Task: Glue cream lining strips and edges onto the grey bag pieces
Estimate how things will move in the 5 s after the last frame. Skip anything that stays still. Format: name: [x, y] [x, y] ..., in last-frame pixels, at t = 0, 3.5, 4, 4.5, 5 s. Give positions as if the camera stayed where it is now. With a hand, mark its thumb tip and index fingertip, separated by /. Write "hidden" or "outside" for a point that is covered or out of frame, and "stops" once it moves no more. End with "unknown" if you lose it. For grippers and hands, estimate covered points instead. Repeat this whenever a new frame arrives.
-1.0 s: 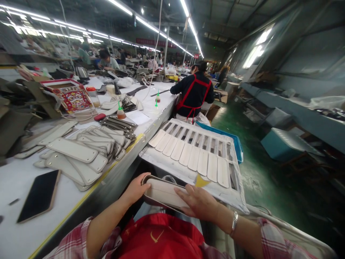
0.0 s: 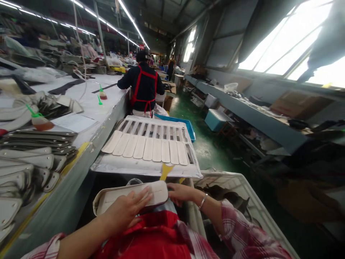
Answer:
grey bag with handle: [132, 202] [138, 197] [135, 206] [135, 203] [136, 198]
left hand: [138, 217]/[152, 196] [100, 195]/[95, 198] [95, 206]/[100, 208] [101, 197]/[100, 206] [97, 192]/[97, 208]

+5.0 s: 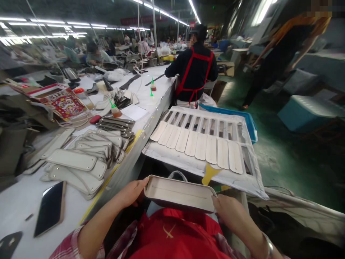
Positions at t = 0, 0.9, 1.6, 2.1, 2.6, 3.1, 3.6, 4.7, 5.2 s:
left hand: [149, 179]/[147, 193] [151, 181]/[147, 190] [151, 184]/[145, 191] [147, 178]/[146, 193] [151, 184]/[146, 190] [152, 179]/[147, 191] [150, 180]/[146, 188] [198, 217]/[206, 204] [202, 223]/[209, 204]
right hand: [221, 206]/[215, 206] [213, 198]/[217, 209] [221, 207]/[216, 209] [214, 201]/[213, 208] [219, 207]/[216, 212] [223, 208]/[218, 210] [221, 205]/[216, 210] [217, 201]/[219, 210] [216, 195]/[214, 213]

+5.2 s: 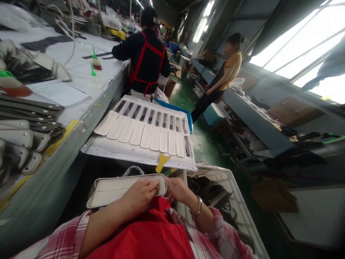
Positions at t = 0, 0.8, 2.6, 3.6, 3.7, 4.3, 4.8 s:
cream lining strip: [127, 191] [128, 189] [132, 187] [136, 193] [137, 193] [138, 192] [132, 192]
grey bag with handle: [127, 194] [128, 192] [133, 191] [136, 198] [137, 199] [138, 193] [132, 190]
right hand: [166, 178]/[164, 193] [162, 183]/[166, 186] [164, 182]/[169, 189] [160, 178]/[158, 181] [160, 180]/[158, 182] [158, 176]/[159, 179] [150, 177]/[145, 177]

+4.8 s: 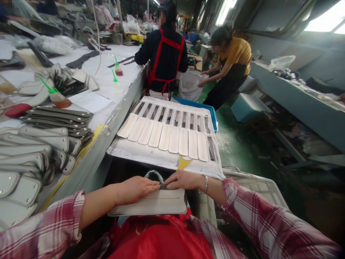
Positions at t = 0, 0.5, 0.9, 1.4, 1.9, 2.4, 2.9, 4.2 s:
grey bag with handle: [149, 201] [147, 200] [145, 200] [144, 198] [147, 198] [143, 208] [146, 210] [146, 203]
left hand: [149, 192]/[162, 189] [140, 191]/[156, 188] [128, 192]/[144, 187] [117, 191]/[127, 189] [116, 195]/[128, 190] [153, 220]/[157, 212] [162, 215]/[162, 218] [161, 207]/[161, 208]
right hand: [169, 189]/[163, 186] [156, 188]/[151, 187] [146, 187]/[141, 187] [128, 188]/[128, 189] [137, 186]/[137, 188] [177, 221]/[175, 211] [180, 218]/[177, 219] [174, 207]/[169, 217]

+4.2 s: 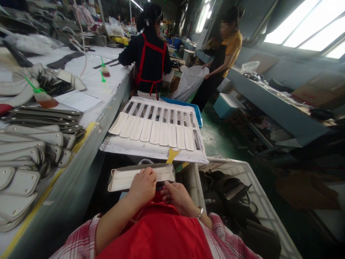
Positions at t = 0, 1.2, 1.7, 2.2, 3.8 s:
left hand: [155, 181]/[155, 182] [145, 177]/[144, 181] [143, 179]/[143, 180] [120, 182]/[118, 187] [108, 183]/[113, 172]
right hand: [165, 181]/[162, 189] [155, 178]/[151, 186] unknown

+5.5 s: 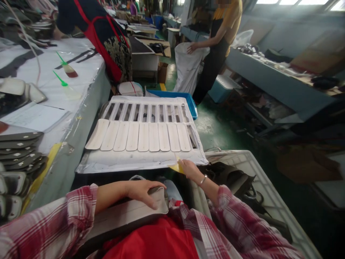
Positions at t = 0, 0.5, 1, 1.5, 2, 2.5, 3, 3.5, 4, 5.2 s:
cream lining strip: [127, 214] [125, 211] [124, 213] [123, 215] [123, 216] [121, 219] [121, 220] [121, 223] hidden [122, 220]
grey bag with handle: [127, 219] [125, 215] [124, 216] [122, 217] [123, 218] [121, 221] [121, 223] [121, 229] hidden [123, 229]
yellow plastic scraper: [178, 168] [177, 177] [177, 179] [176, 184] [176, 186] [175, 184] [173, 180] [167, 180] [165, 175] [159, 180]
left hand: [155, 209]/[167, 188] [154, 163]/[166, 175] unknown
right hand: [178, 161]/[179, 169] [157, 176]/[162, 181] [157, 176]/[161, 182] [158, 175]/[163, 180] [158, 173]/[163, 181] [153, 177]/[160, 183] [149, 181]/[156, 184] [143, 184]/[151, 186] [148, 176]/[155, 175] [140, 180]/[144, 177]

